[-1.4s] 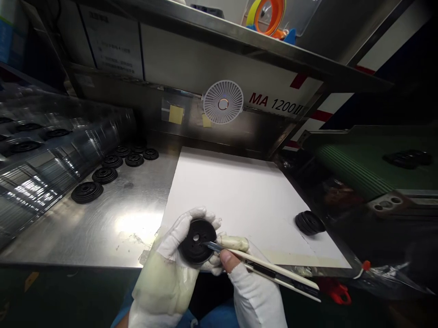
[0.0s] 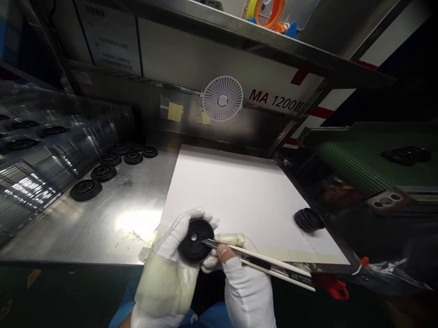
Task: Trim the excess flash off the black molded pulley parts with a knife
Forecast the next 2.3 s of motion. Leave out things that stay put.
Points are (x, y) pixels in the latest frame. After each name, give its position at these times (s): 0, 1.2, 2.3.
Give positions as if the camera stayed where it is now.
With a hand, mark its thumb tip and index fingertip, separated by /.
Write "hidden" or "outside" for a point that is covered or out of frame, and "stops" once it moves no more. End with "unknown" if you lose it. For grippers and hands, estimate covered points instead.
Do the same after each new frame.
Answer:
left hand: (198, 215)/(202, 209) (202, 216)/(206, 213) (210, 234)/(209, 235)
right hand: (221, 239)/(220, 242) (221, 239)/(220, 240) (229, 243)/(222, 240)

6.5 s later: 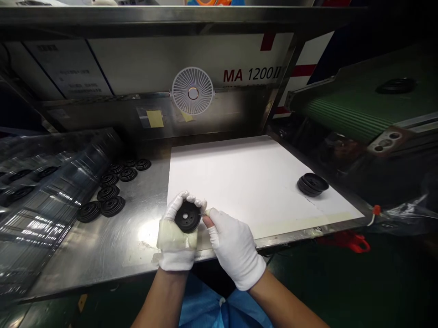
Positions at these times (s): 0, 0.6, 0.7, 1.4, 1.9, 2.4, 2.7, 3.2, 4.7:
small metal scraper blade: (203, 216) (196, 225) (196, 226) (196, 226) (200, 224) (198, 227) stops
left hand: (185, 197)/(185, 196) (180, 201)/(183, 188) (180, 206)/(184, 190) (179, 201)/(175, 193) (179, 206)/(182, 193) (176, 200)/(175, 197) (176, 202)/(175, 196) (175, 201)/(174, 196) (182, 202)/(181, 195)
right hand: (206, 218)/(210, 226) (200, 226)/(202, 235) (200, 228)/(202, 236) (200, 231)/(200, 237) (202, 229)/(203, 232) (202, 232)/(200, 232) (202, 235)/(201, 240) (202, 231)/(200, 235) (204, 234)/(205, 242)

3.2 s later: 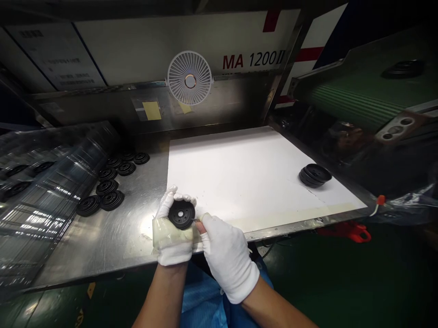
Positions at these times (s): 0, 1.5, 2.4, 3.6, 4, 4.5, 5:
left hand: (174, 194)/(173, 189) (180, 195)/(180, 187) (176, 195)/(176, 189) (178, 193)/(178, 188) (180, 195)/(179, 188) (179, 196)/(177, 188) (181, 199)/(184, 189)
right hand: (201, 223)/(200, 227) (204, 226)/(205, 234) (200, 229)/(200, 238) (205, 225)/(205, 234) (207, 224)/(207, 232) (203, 227)/(204, 237) (207, 228)/(207, 237)

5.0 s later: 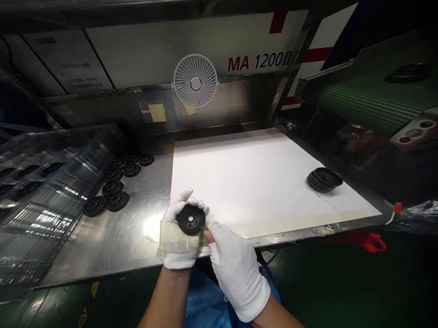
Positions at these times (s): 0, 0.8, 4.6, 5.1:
left hand: (185, 202)/(188, 192) (181, 197)/(180, 188) unknown
right hand: (211, 232)/(211, 242) (218, 226)/(212, 235) unknown

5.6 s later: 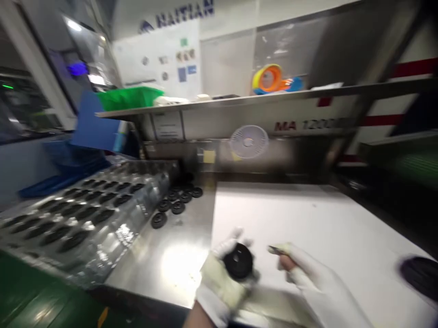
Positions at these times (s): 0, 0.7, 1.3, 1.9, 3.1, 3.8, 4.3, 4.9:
black molded pulley: (238, 261) (237, 273) (233, 273) (230, 268) (231, 274) stops
small metal scraper blade: (275, 250) (252, 280) (247, 284) (239, 287) (245, 291) stops
left hand: (236, 241)/(237, 230) (233, 248)/(234, 240) (229, 250)/(230, 235) (224, 244)/(221, 235) (227, 249)/(228, 242) (229, 254)/(232, 241) (228, 250)/(228, 243) (226, 248)/(228, 242)
right hand: (287, 269)/(272, 261) (257, 284)/(260, 297) (253, 288)/(255, 303) (245, 297)/(246, 308) (251, 299)/(250, 308) (248, 301)/(248, 314) stops

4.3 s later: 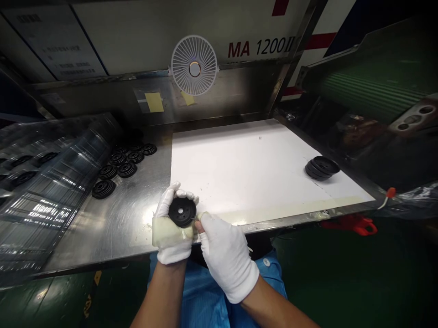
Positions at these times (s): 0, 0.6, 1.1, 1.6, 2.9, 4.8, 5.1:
black molded pulley: (182, 211) (182, 212) (179, 212) (180, 210) (182, 212) (224, 217) (211, 219)
left hand: (177, 192)/(178, 186) (177, 191)/(180, 185) (173, 190)/(173, 186) (173, 189)/(172, 185) (177, 190)/(178, 185) (214, 204)/(217, 181) (201, 198)/(214, 193)

